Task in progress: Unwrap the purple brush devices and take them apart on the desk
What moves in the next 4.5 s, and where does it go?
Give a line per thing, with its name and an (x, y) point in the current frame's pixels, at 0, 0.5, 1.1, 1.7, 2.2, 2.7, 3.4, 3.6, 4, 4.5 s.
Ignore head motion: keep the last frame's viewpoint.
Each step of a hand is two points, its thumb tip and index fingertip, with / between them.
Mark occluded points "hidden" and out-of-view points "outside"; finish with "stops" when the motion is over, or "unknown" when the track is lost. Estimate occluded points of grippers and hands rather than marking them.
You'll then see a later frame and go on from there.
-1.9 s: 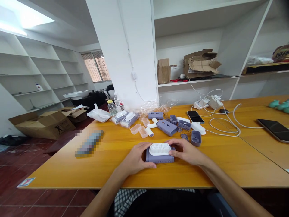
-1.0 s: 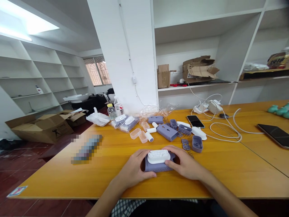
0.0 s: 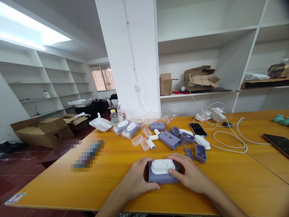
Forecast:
purple brush case: (163, 175) (163, 175) (162, 171) (165, 176) (163, 170) (165, 168) (163, 162) (164, 163) (161, 160) (163, 163)
white oval brush head: (163, 166) (163, 166) (162, 161) (165, 167) (163, 162) (164, 160) (163, 155) stops
left hand: (160, 191)/(155, 163) (161, 190)/(155, 166) (158, 178)/(154, 162) (159, 184)/(154, 168) (156, 180)/(151, 166) (158, 174)/(154, 163) (156, 162)/(158, 154) (156, 162)/(158, 154) (157, 157)/(157, 149) (161, 174)/(162, 147)
right hand: (168, 170)/(166, 161) (168, 175)/(164, 161) (173, 170)/(165, 157) (171, 177)/(163, 154) (177, 186)/(168, 154) (171, 177)/(166, 155) (172, 169)/(162, 152) (172, 170)/(163, 153) (167, 167)/(162, 150) (167, 157)/(164, 153)

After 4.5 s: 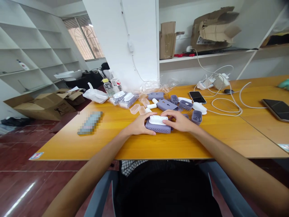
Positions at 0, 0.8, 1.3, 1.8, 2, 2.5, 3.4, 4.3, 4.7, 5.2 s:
purple brush case: (158, 127) (157, 125) (153, 121) (157, 128) (156, 128) (156, 129) (155, 127) (157, 126) stops
white oval brush head: (158, 120) (158, 118) (154, 114) (158, 122) (156, 123) (155, 123) (156, 123) (156, 120) (158, 121) (159, 121)
left hand: (156, 135)/(157, 114) (153, 133)/(156, 119) (146, 128)/(155, 119) (153, 137)/(157, 116) (152, 138)/(156, 116) (154, 138)/(155, 114) (154, 137)/(155, 114) (155, 135)/(155, 118) stops
right hand: (162, 122)/(159, 119) (166, 119)/(164, 117) (161, 121)/(157, 114) (168, 126)/(154, 118) (171, 124)/(156, 120) (153, 129)/(144, 119) (155, 132)/(145, 119) (160, 121)/(160, 125) (157, 125)/(157, 123) (160, 127)/(157, 117)

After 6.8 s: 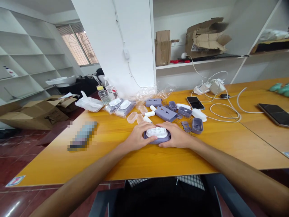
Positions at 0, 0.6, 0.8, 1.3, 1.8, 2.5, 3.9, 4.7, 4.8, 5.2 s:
left hand: (158, 139)/(157, 129) (157, 136)/(157, 128) (155, 134)/(156, 132) (154, 132)/(154, 135) (158, 150)/(159, 129) (160, 146)/(160, 129) (158, 146)/(155, 129) (157, 148)/(158, 131) (157, 148)/(158, 133) (158, 149)/(158, 136)
right hand: (159, 147)/(153, 128) (157, 148)/(152, 126) (158, 149)/(153, 126) (157, 148)/(153, 128) (162, 137)/(159, 131) (162, 134)/(163, 136) (159, 143)/(148, 138) (156, 149)/(149, 141) (158, 150)/(149, 141) (158, 148)/(151, 143)

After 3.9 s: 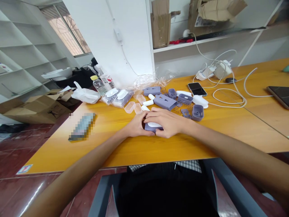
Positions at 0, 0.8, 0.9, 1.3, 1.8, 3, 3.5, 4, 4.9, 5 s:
purple brush case: (154, 127) (154, 130) (154, 130) (154, 130) (154, 131) (155, 123) (154, 122) (154, 122) (153, 120) (153, 120)
white oval brush head: (155, 124) (155, 126) (155, 126) (155, 126) (155, 127) (154, 117) (154, 117) (155, 116) (165, 111) (165, 111)
left hand: (155, 135)/(153, 118) (154, 136)/(155, 120) (155, 137)/(156, 122) (155, 138)/(155, 125) (155, 138)/(152, 127) (152, 131)/(151, 115) (151, 130)/(150, 114) (152, 130)/(150, 114) (152, 131)/(154, 117) (153, 131)/(153, 117)
right hand: (156, 132)/(144, 127) (153, 137)/(146, 130) (155, 138)/(146, 130) (155, 137)/(148, 132) (155, 137)/(151, 131) (157, 120)/(153, 113) (157, 119)/(155, 114) (158, 115)/(161, 116) (166, 111)/(169, 113) (166, 112)/(169, 114)

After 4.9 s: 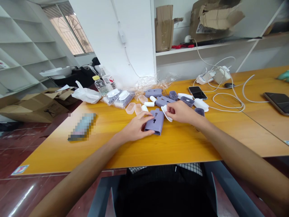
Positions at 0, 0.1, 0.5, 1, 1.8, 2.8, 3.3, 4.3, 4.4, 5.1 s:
purple brush case: (155, 122) (155, 121) (157, 116) stops
purple device with white brush and clear cap: (124, 99) (124, 99) (124, 99) (124, 99) (124, 99) (124, 99) (124, 99) (117, 104) (123, 120) (142, 151)
clear plastic wrapper: (126, 98) (126, 98) (126, 98) (126, 98) (126, 98) (126, 98) (126, 98) (122, 101) (130, 117) (153, 145)
left hand: (154, 132)/(156, 119) (155, 132)/(155, 119) (156, 127)/(156, 116) (143, 138)/(143, 123) (145, 142)/(146, 130) (148, 144)/(147, 129) (143, 134)/(143, 126) (114, 102)/(109, 96) (120, 120)/(117, 112) (139, 153)/(139, 144)
right hand: (168, 113)/(171, 115) (168, 114)/(170, 116) (167, 114)/(169, 116) (170, 135)/(169, 123) (167, 138)/(168, 123) (166, 138)/(168, 123) (166, 138)/(168, 123) (168, 137)/(168, 119) (169, 137)/(168, 116) (176, 133)/(176, 138)

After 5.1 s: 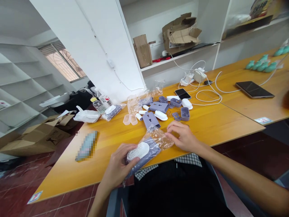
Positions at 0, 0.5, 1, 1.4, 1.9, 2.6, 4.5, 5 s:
purple device with white brush and clear cap: (141, 154) (142, 152) (141, 158) (141, 158) (143, 162) (144, 161) (159, 133) (159, 135)
clear plastic wrapper: (150, 146) (151, 145) (154, 148) (152, 151) (153, 155) (152, 157) hidden (132, 103)
left hand: (139, 156)/(138, 148) (139, 155)/(139, 147) (137, 161)/(138, 152) (136, 178)/(136, 144) (133, 173)/(136, 151) (131, 168)/(130, 147) unknown
right hand: (166, 133)/(168, 137) (167, 132)/(167, 128) (180, 121)/(179, 121) (170, 138)/(169, 140) (164, 146)/(171, 153) (164, 159)/(153, 138) (169, 126)/(168, 122) (167, 133)/(165, 122)

